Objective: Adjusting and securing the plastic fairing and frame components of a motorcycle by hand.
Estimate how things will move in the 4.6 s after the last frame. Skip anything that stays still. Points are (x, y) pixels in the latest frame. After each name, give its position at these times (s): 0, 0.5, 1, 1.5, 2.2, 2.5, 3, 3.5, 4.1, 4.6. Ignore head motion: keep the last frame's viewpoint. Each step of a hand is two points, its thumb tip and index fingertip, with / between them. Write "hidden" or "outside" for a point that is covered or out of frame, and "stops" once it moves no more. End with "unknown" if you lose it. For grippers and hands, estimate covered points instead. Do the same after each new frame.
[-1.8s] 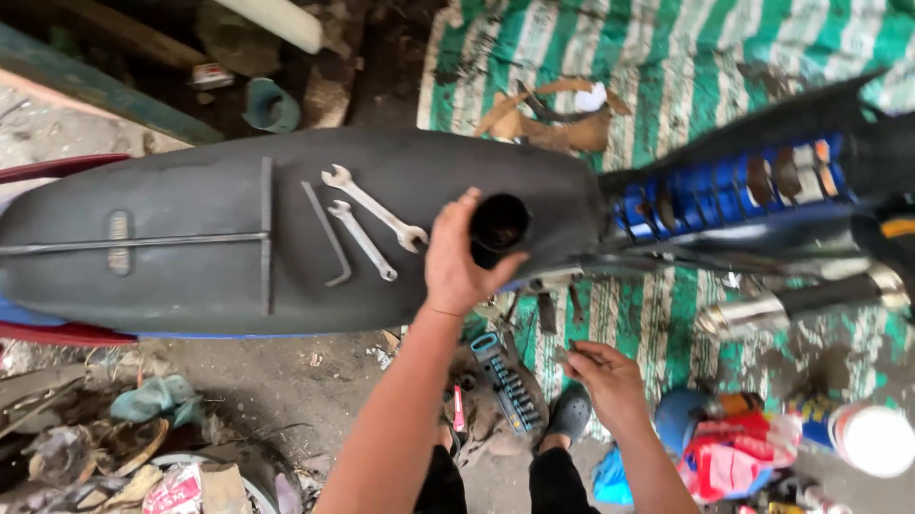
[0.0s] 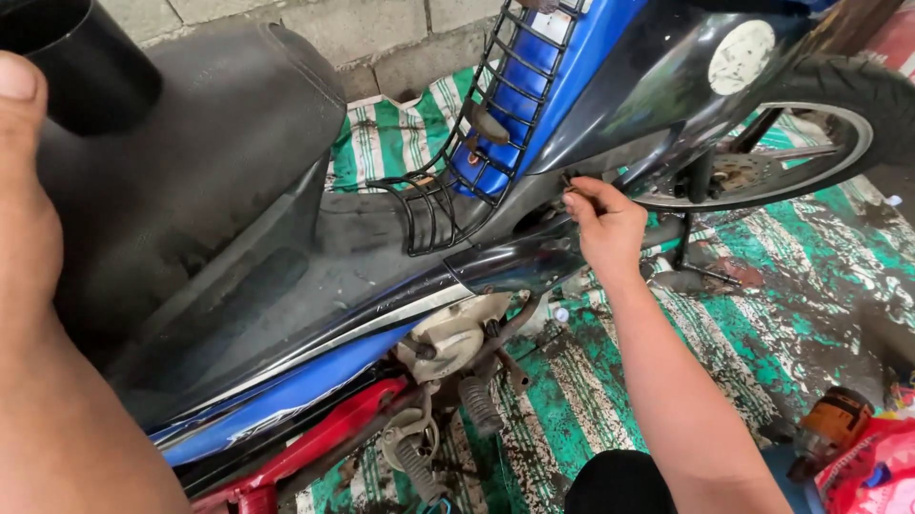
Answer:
left hand: outside/(29, 65) (22, 71)/(38, 66) (5, 63)/(33, 64) (9, 57)/(42, 63) outside outside outside outside outside outside
right hand: (572, 199)/(575, 183) (578, 193)/(585, 185) (574, 180)/(583, 190) (580, 183)/(584, 202) (576, 193)/(590, 186) (573, 184)/(588, 190) (578, 187)/(586, 189) (581, 174)/(584, 194) (574, 183)/(584, 178) (578, 173)/(565, 193)

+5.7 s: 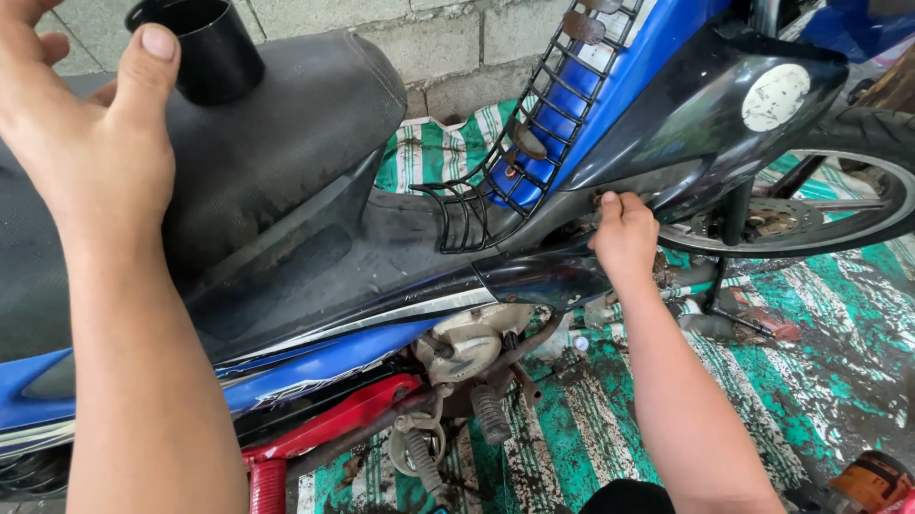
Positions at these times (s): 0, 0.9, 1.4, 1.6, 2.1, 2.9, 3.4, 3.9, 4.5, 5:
left hand: (157, 38)/outside (151, 49)/outside (171, 47)/(84, 0) (161, 42)/outside (165, 29)/outside (187, 76)/(74, 6) (531, 480)/(550, 469) (525, 455)/(529, 404) (521, 452)/(528, 411) (533, 445)/(537, 407)
right hand: (612, 196)/(601, 213) (600, 201)/(620, 203) (607, 205)/(617, 208) (609, 199)/(616, 210) (613, 198)/(617, 207) (612, 203)/(621, 210) (611, 207)/(626, 216) (611, 203)/(627, 207) (603, 203)/(615, 210) (614, 198)/(628, 199)

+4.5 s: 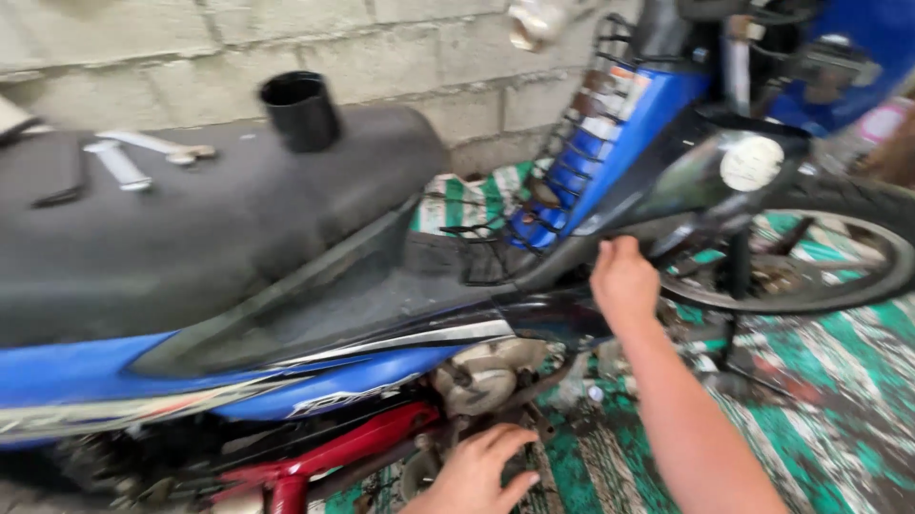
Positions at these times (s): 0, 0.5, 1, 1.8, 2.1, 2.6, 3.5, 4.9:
left hand: (527, 479)/(534, 439) (537, 471)/(542, 434) (538, 477)/(542, 441) (538, 481)/(542, 445) (536, 481)/(542, 445) (536, 476)/(541, 441) (531, 468)/(537, 435) (313, 499)/(340, 491)
right hand: (607, 247)/(618, 253) (617, 243)/(631, 244) (612, 244)/(624, 240) (611, 244)/(626, 244) (611, 241)/(625, 248) (616, 246)/(628, 240) (625, 244)/(637, 246) (459, 462)/(453, 459)

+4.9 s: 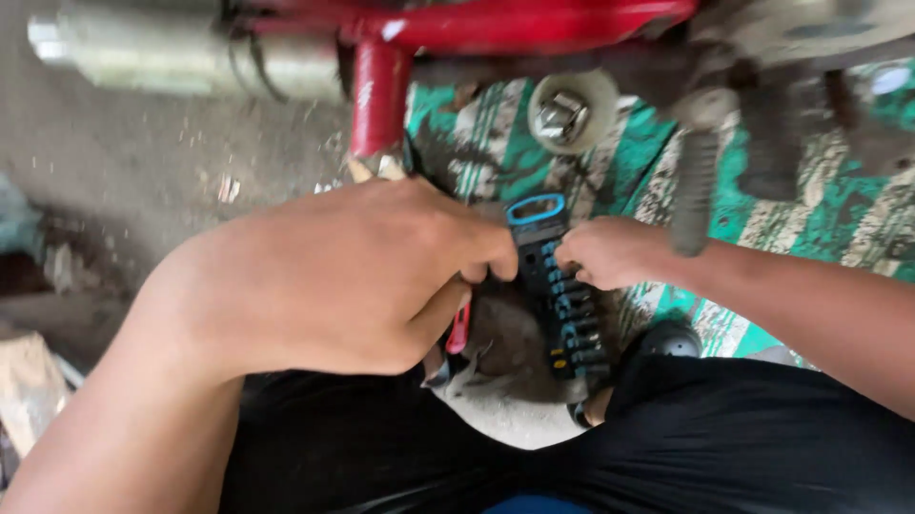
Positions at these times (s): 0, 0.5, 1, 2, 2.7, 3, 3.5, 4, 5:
black and blue socket set holder: (560, 293) (555, 229) (565, 249) (584, 350) (614, 386) stops
left hand: (436, 293)/(481, 292) (423, 264)/(425, 272) (444, 248)/(434, 234) (512, 278)/(509, 268) (526, 251)/(543, 245) (530, 246)/(545, 246) (517, 270)/(530, 281) (495, 273)/(537, 273) (517, 293)/(526, 286)
right hand: (590, 277)/(581, 271) (533, 311)/(526, 308) (563, 278)/(551, 269) (594, 310)/(570, 293) (599, 243)/(617, 223) (613, 243)/(617, 216) (620, 191)/(620, 181) (553, 267)/(549, 250) (584, 188)/(590, 188)

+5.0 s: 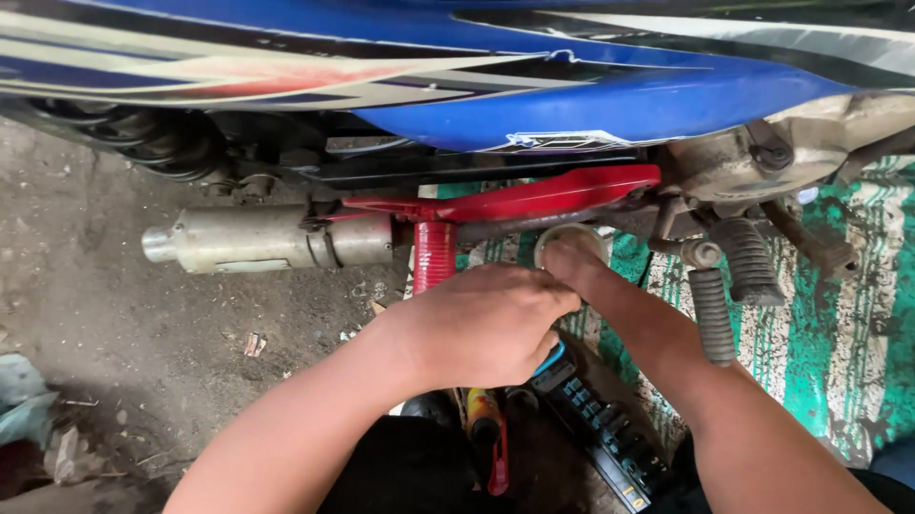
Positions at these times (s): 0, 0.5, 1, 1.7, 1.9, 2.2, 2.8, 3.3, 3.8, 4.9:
translucent plastic cup of sockets: (570, 248) (570, 248) (570, 248) (570, 248) (570, 248) (570, 248) (570, 248) (570, 248) (570, 248) (560, 288)
chrome socket: hidden hidden hidden hidden (679, 369) outside outside outside hidden hidden
left hand: (540, 332)/(546, 326) (554, 350)/(558, 316) (561, 351)/(572, 329) (679, 285)/(685, 280) (720, 287)/(721, 281) (714, 307)/(727, 291) (727, 322)/(743, 297) (724, 318)/(741, 300) (579, 349)/(563, 355) (553, 323)/(541, 303)
right hand: (554, 264)/(558, 264) (558, 263)/(561, 265) (569, 262)/(582, 274) (613, 319)/(607, 312) (674, 362)/(699, 378) outside outside outside outside (586, 335)/(589, 334)

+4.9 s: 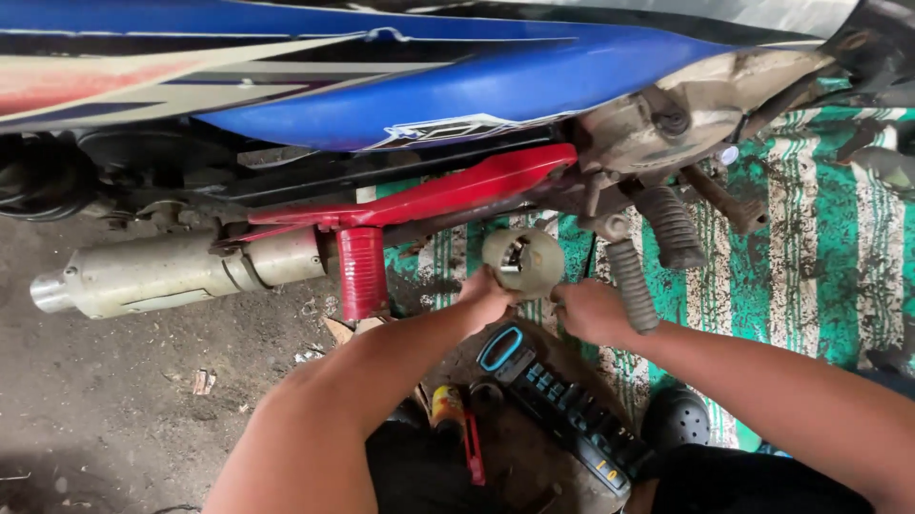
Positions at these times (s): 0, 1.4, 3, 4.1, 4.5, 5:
left hand: (522, 300)/(506, 281) (528, 302)/(506, 303) (512, 286)/(506, 274) (505, 283)/(505, 257) (508, 293)/(506, 264) (503, 286)/(505, 289)
right hand: (557, 309)/(559, 307) (517, 264)/(511, 257) (574, 254)/(574, 268) (526, 252)/(530, 260) (525, 251)/(529, 258) (514, 255)/(516, 250)

